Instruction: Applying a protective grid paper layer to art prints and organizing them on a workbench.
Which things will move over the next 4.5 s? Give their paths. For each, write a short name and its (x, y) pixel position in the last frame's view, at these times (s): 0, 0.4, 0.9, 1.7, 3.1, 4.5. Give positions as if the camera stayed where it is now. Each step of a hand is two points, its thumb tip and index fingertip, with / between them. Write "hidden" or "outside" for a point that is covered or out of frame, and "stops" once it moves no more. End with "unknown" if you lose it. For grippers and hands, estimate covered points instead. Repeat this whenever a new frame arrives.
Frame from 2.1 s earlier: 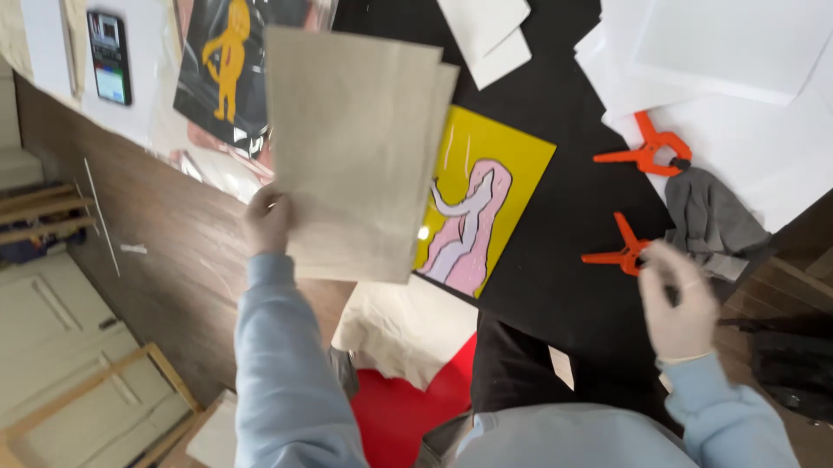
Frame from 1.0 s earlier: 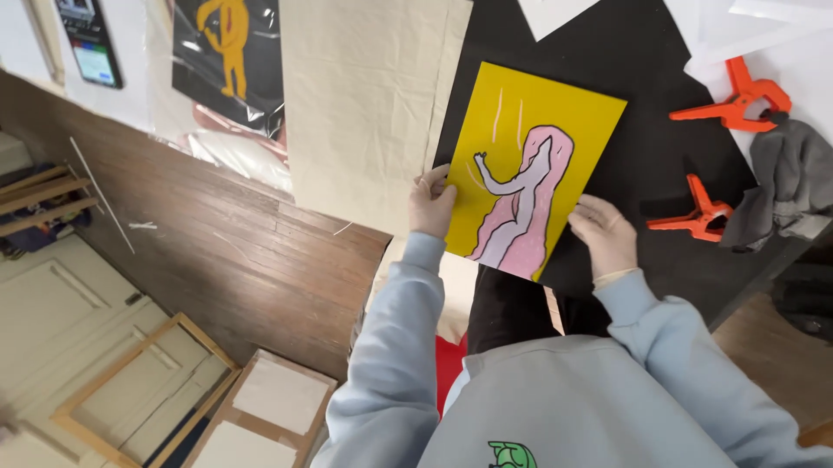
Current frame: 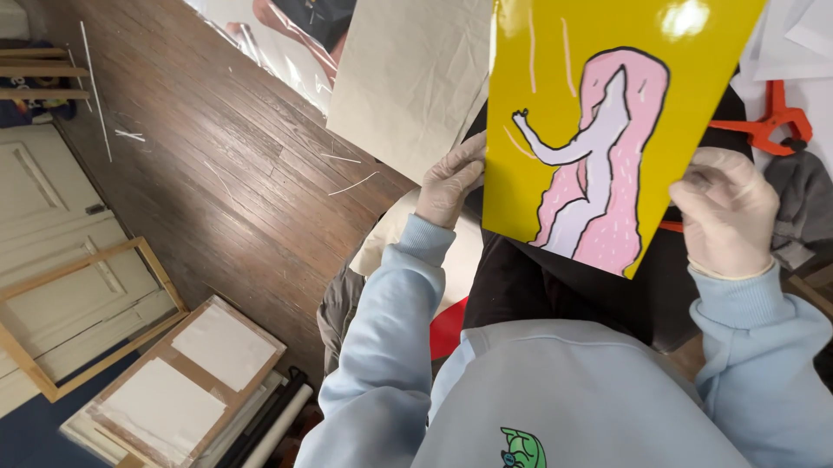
yellow print with pink figure: (599, 124) (587, 131) (629, 122) (757, 114) (787, 147) (829, 293)
white cover sheet: outside outside outside outside outside (717, 165)
left hand: (477, 165)/(485, 137) (482, 166)/(491, 135) (485, 146)/(494, 127) (508, 158)/(525, 148) (565, 126)/(595, 121) (591, 171)/(600, 144)
right hand: (677, 189)/(689, 163) (682, 191)/(696, 162) (694, 166)/(705, 141) outside (807, 233)/(815, 205) (767, 285)/(830, 246)

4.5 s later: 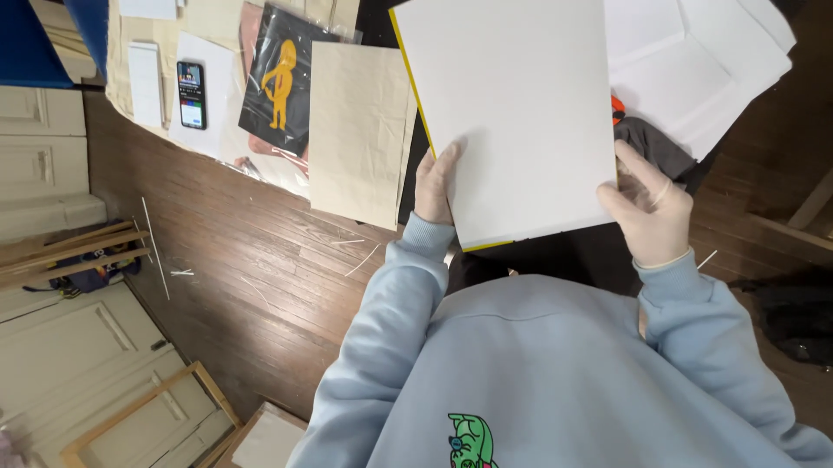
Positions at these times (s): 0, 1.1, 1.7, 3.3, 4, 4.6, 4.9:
yellow print with pink figure: (419, 117) (684, 111) outside hidden hidden hidden hidden
white cover sheet: (514, 117) (568, 104) outside outside outside outside outside
left hand: (453, 152)/(462, 136) (475, 140)/(495, 127) (451, 14)/(499, 40) outside outside outside outside
right hand: (603, 187)/(619, 144) (697, 119)/(631, 100) outside unknown

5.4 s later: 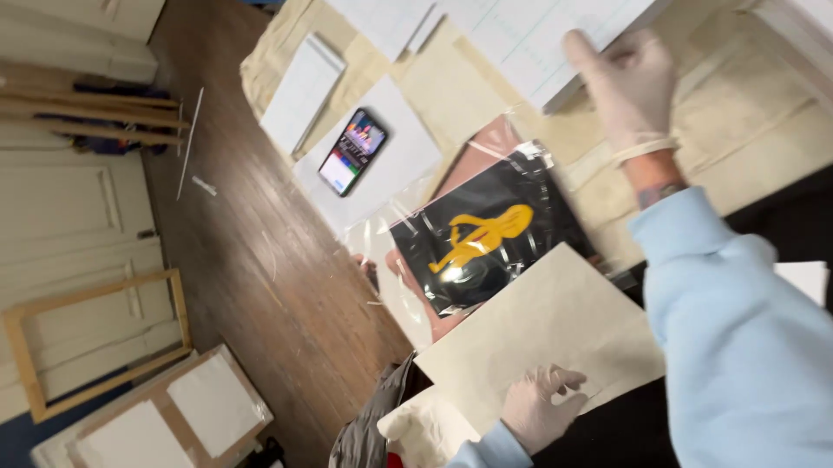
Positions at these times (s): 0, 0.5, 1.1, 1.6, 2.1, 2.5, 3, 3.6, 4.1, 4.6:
green-grid adhesive board: (553, 32) (577, 76) (583, 84) (625, 153) (709, 413) outside outside outside outside outside
left hand: (584, 399)/(582, 383) (543, 402)/(542, 390) (530, 401)/(530, 388) (511, 366)/(515, 337) (553, 440)/(566, 414) outside outside outside outside outside
right hand: (569, 46)/(592, 55) (615, 75)/(620, 68) (646, 102)/(649, 69) (679, 253)/(680, 207) outside outside outside outside outside outside

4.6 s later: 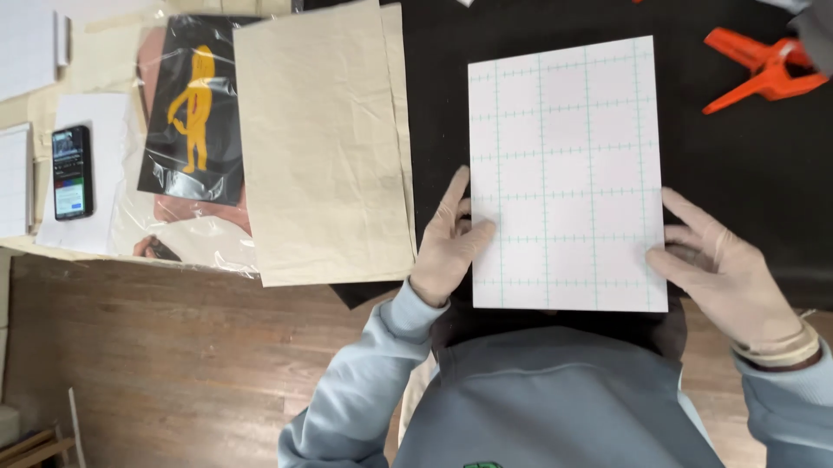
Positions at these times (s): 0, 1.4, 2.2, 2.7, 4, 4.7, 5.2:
green-grid adhesive board: (568, 179) (553, 184) (550, 179) (545, 175) (551, 186) stops
left hand: (487, 222)/(459, 169) (530, 294)/(531, 230) (531, 290)/(530, 227) (532, 284)/(528, 222) (533, 280)/(527, 234) (557, 336)/(553, 287) (563, 330)/(549, 273)
right hand: (650, 253)/(656, 189) (594, 300)/(585, 247) (596, 297)/(581, 247) (600, 282)/(592, 260) (598, 276)/(601, 258) (598, 275)/(605, 262) (592, 325)/(593, 294)

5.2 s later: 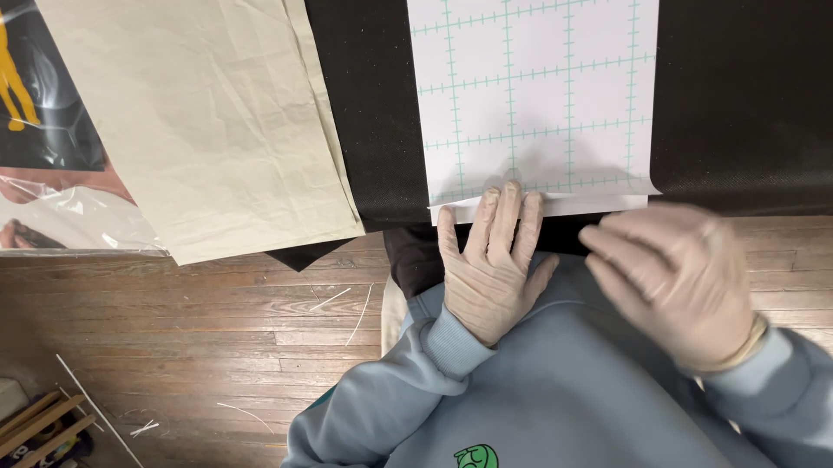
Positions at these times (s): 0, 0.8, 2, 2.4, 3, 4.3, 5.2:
green-grid adhesive board: (536, 78) (537, 89) (524, 90) (529, 90) (537, 86) (542, 94) (547, 106)
left hand: (552, 260)/(535, 196) (543, 253)/(531, 193) (523, 245)/(522, 192) (522, 242)/(523, 196) (523, 250)/(521, 195) (477, 225)/(471, 197) (476, 226)/(465, 172)
right hand: (591, 259)/(594, 224) (551, 276)/(572, 197) (543, 277)/(550, 199) (543, 279)/(543, 206) (540, 274)/(546, 202) (631, 231)/(618, 201) (535, 247)/(526, 214)

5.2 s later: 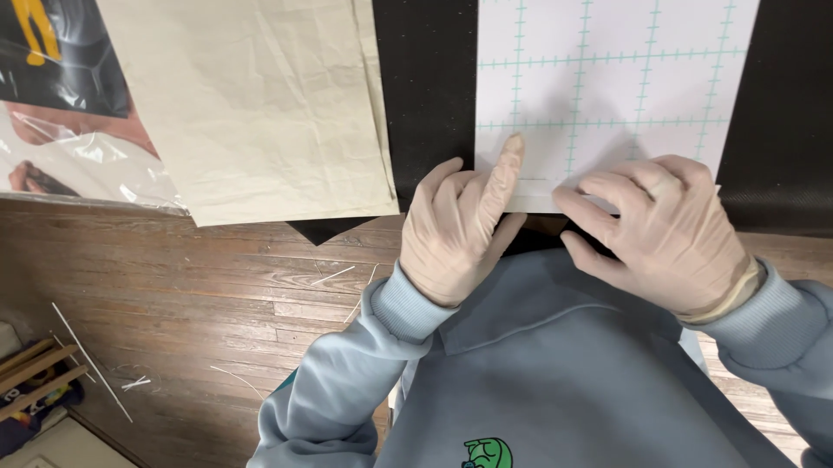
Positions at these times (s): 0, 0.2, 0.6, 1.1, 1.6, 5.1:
green-grid adhesive board: (609, 75) (617, 79) (615, 78) (603, 63) (610, 51) hidden
left hand: (512, 206)/(517, 140) (520, 210)/(520, 137) (512, 207)/(511, 133) (511, 203)/(519, 138) (519, 205)/(517, 143) (608, 195)/(764, 90)
right hand: (572, 233)/(567, 196) (542, 234)/(539, 197) (521, 230)/(514, 210) (646, 228)/(632, 188) (742, 218)/(726, 187) unknown

